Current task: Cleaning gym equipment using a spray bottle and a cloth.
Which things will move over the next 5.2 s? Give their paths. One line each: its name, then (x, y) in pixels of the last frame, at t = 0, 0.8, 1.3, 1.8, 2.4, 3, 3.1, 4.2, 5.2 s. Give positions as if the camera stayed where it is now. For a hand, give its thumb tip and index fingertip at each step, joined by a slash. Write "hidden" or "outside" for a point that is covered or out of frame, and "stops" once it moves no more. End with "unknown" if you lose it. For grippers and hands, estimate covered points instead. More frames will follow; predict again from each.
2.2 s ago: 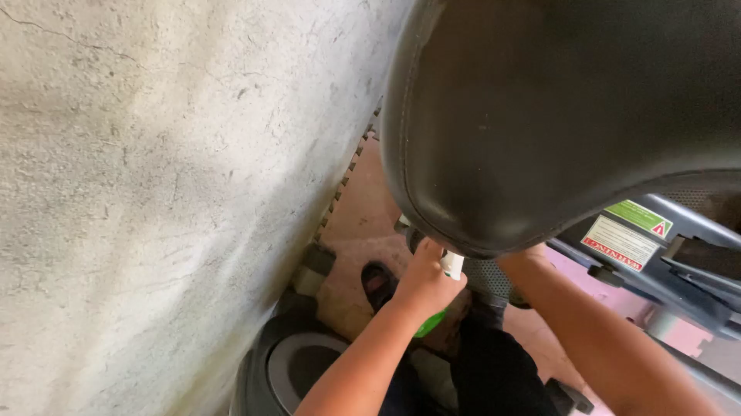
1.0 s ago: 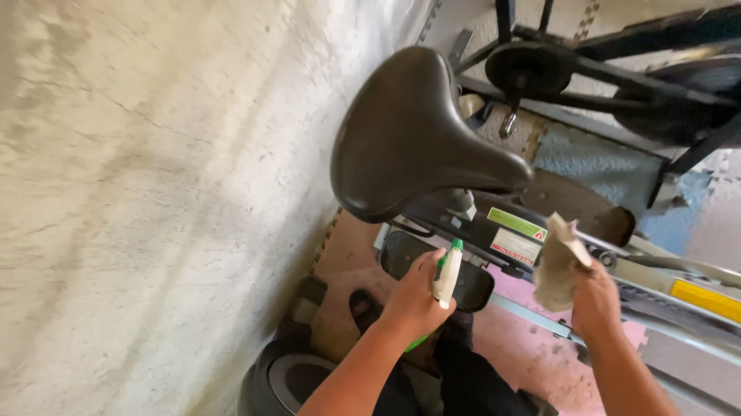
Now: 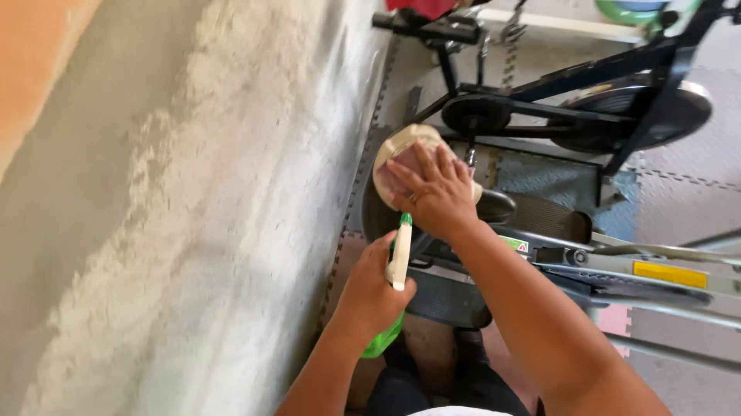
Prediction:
green spray bottle with white trigger head: (388, 300) (397, 289) (386, 292) (354, 271) (369, 281) (368, 283) (368, 283) (381, 282) (381, 280)
beige and mauve cleaning cloth: (417, 171) (431, 177) (432, 175) (438, 176) (456, 207) (451, 229) (448, 222) (442, 167) (544, 203)
left hand: (409, 278)/(396, 230) (427, 255)/(414, 221) (417, 256)/(405, 221) (391, 248)/(395, 211) (411, 261)/(416, 218) (408, 261)/(409, 223) (408, 261)/(411, 223) (414, 269)/(416, 222) (417, 265)/(416, 215)
right hand: (393, 199)/(391, 163) (416, 210)/(409, 172) (418, 210)/(408, 171) (408, 203)/(415, 166) (427, 246)/(425, 209) (413, 274)/(404, 254) (403, 265)/(397, 243) (424, 165)/(441, 143) (542, 198)/(589, 201)

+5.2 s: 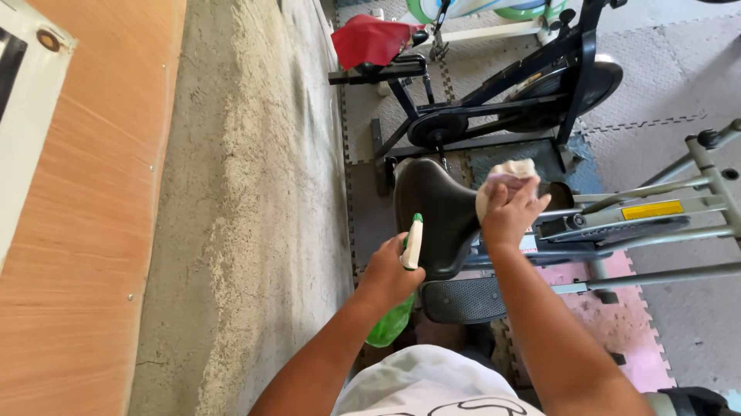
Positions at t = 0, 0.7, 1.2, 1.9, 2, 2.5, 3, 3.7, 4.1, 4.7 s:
green spray bottle with white trigger head: (397, 291) (402, 283) (390, 287) (381, 289) (382, 288) (371, 280) (356, 286) (379, 279) (400, 278) (400, 281)
beige and mauve cleaning cloth: (506, 188) (453, 259) (460, 231) (442, 202) (440, 201) (446, 195) (437, 181) (420, 235) (480, 220) (506, 201)
left hand: (421, 270)/(407, 231) (425, 260)/(416, 227) (414, 260)/(404, 227) (402, 264)/(392, 231) (403, 264)/(393, 230) (389, 256)/(383, 224) (373, 262)/(366, 230) (399, 258)/(391, 214) (425, 258)/(415, 216) (424, 260)/(413, 217)
right hand: (502, 185)/(540, 176) (450, 260)/(461, 243) (453, 257)/(453, 241) (407, 233)/(401, 214) (401, 227)/(394, 210) (398, 189)/(399, 188) (390, 202)/(392, 181) (398, 280)/(386, 266) (486, 244)/(482, 228) (538, 201)/(518, 183)

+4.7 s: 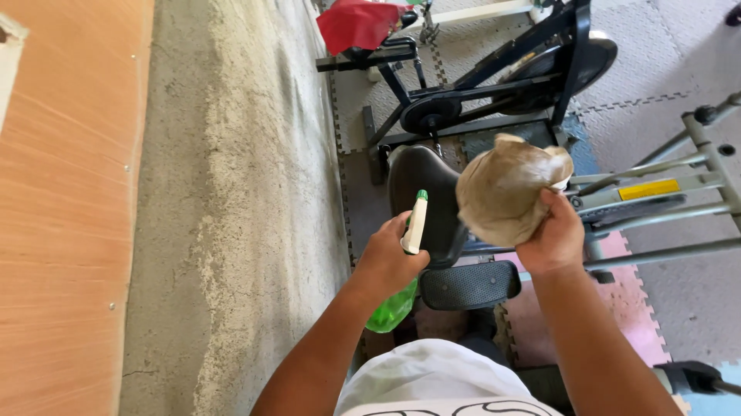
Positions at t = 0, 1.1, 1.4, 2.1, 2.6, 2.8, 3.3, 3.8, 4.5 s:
green spray bottle with white trigger head: (398, 274) (403, 268) (418, 264) (412, 254) (418, 248) (421, 248) (420, 249) (392, 271) (386, 276)
beige and mauve cleaning cloth: (509, 191) (426, 186) (421, 179) (435, 176) (479, 179) (508, 178) (484, 209) (444, 225) (424, 176)
left hand: (423, 252)/(412, 207) (422, 250)/(413, 211) (435, 250)/(423, 213) (429, 242)/(415, 208) (433, 241)/(417, 203) (436, 239)/(418, 202) (438, 238)/(419, 202) (412, 252)/(401, 214) (408, 260)/(398, 223)
right hand: (543, 191)/(522, 172) (406, 196)/(407, 166) (406, 174)/(417, 151) (430, 165)/(446, 167) (479, 173)/(494, 171) (498, 180)/(532, 171) (460, 227)/(489, 211) (416, 259)/(415, 226) (410, 189)/(407, 161)

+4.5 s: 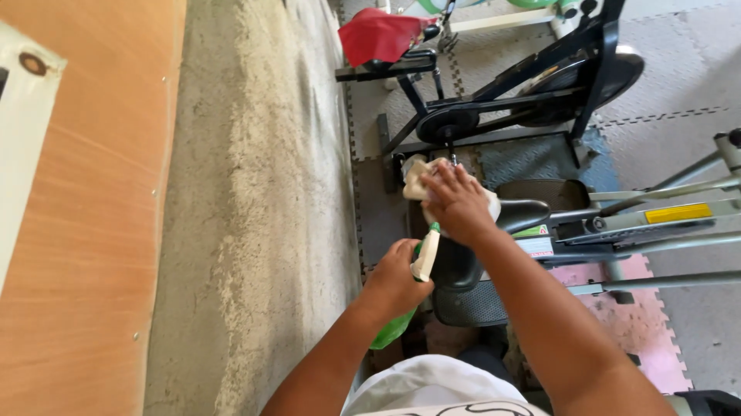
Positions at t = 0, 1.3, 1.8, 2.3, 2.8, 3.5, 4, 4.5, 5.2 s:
green spray bottle with white trigger head: (405, 296) (394, 297) (391, 305) (378, 309) (382, 326) (403, 325) (412, 325) (415, 316) (402, 317)
beige and mauve cleaning cloth: (440, 191) (449, 221) (461, 203) (450, 199) (450, 199) (450, 199) (450, 199) (450, 199) (442, 226)
left hand: (428, 280)/(417, 241) (420, 274)/(412, 231) (422, 289)/(420, 245) (404, 294)/(408, 249) (411, 307)/(404, 259) (432, 308)/(429, 260) (444, 307)/(437, 260) (445, 295)/(437, 250) (425, 289)/(411, 251)
right hand: (427, 205)/(424, 177) (429, 258)/(425, 242) (457, 206)/(443, 214) (423, 221)/(415, 233) (428, 231)/(413, 218) (451, 232)/(434, 222) (472, 223)/(460, 219) (479, 232)/(468, 227) (438, 275)/(426, 246)

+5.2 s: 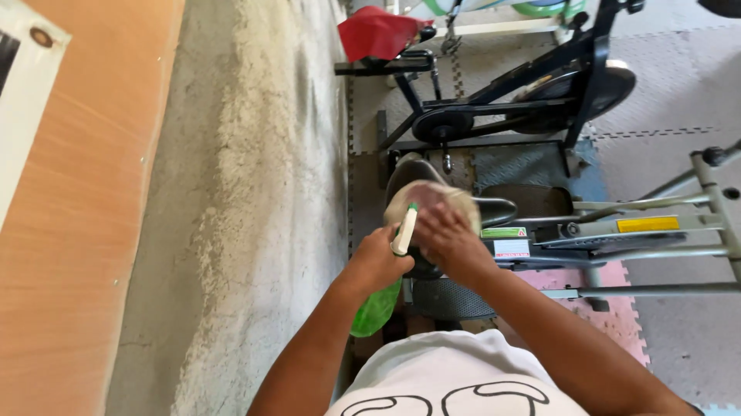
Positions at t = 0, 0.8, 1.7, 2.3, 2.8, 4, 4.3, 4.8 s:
green spray bottle with white trigger head: (384, 282) (373, 288) (389, 279) (393, 280) (393, 280) (375, 287) (378, 292) (400, 287)
beige and mauve cleaning cloth: (433, 211) (420, 189) (456, 201) (461, 184) (426, 226) (426, 200) (429, 197) (465, 218)
left hand: (408, 258)/(399, 223) (396, 266)/(391, 236) (414, 260)/(410, 226) (420, 261)/(410, 220) (420, 261)/(413, 227) (397, 266)/(387, 236) (399, 271)/(390, 242) (425, 269)/(417, 235)
right hand: (423, 251)/(414, 223) (388, 211)/(389, 185) (455, 217)/(461, 193) (468, 204)/(469, 182) (418, 266)/(406, 252) (416, 189)/(417, 172) (421, 184)/(427, 168) (466, 202)/(475, 198)

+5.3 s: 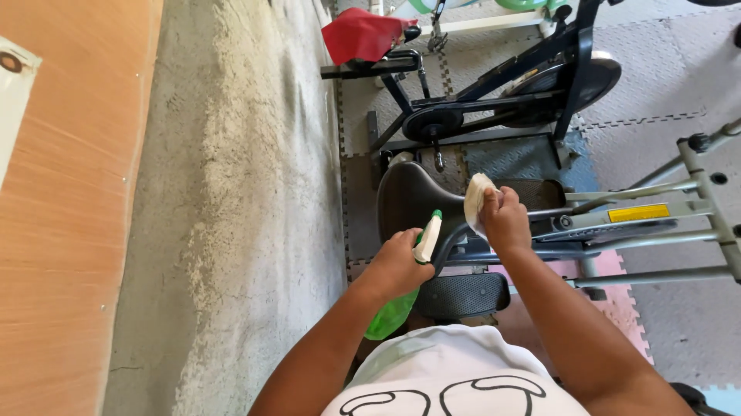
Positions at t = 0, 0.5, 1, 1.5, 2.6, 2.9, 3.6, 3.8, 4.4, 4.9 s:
green spray bottle with white trigger head: (403, 285) (391, 280) (389, 281) (387, 282) (380, 310) (383, 314) (390, 286) (387, 279) (386, 286) (391, 289)
beige and mauve cleaning cloth: (480, 203) (504, 192) (446, 227) (429, 212) (427, 195) (441, 202) (454, 230) (445, 217) (432, 196) (475, 203)
left hand: (430, 267)/(419, 229) (419, 259)/(406, 221) (416, 256)/(404, 221) (409, 257)/(397, 228) (404, 287)/(389, 263) (407, 291)/(393, 272) (418, 263)/(402, 236) (414, 255)/(399, 225) (410, 265)/(398, 231) (417, 270)/(404, 234)
right hand: (490, 188)/(504, 188) (517, 190)/(518, 187) (417, 264)/(411, 232) (403, 240)/(396, 207) (407, 207)/(408, 180) (418, 219)/(418, 189) (423, 265)/(416, 240) (418, 248)/(414, 226) (411, 213)/(409, 186) (470, 194)/(488, 198)

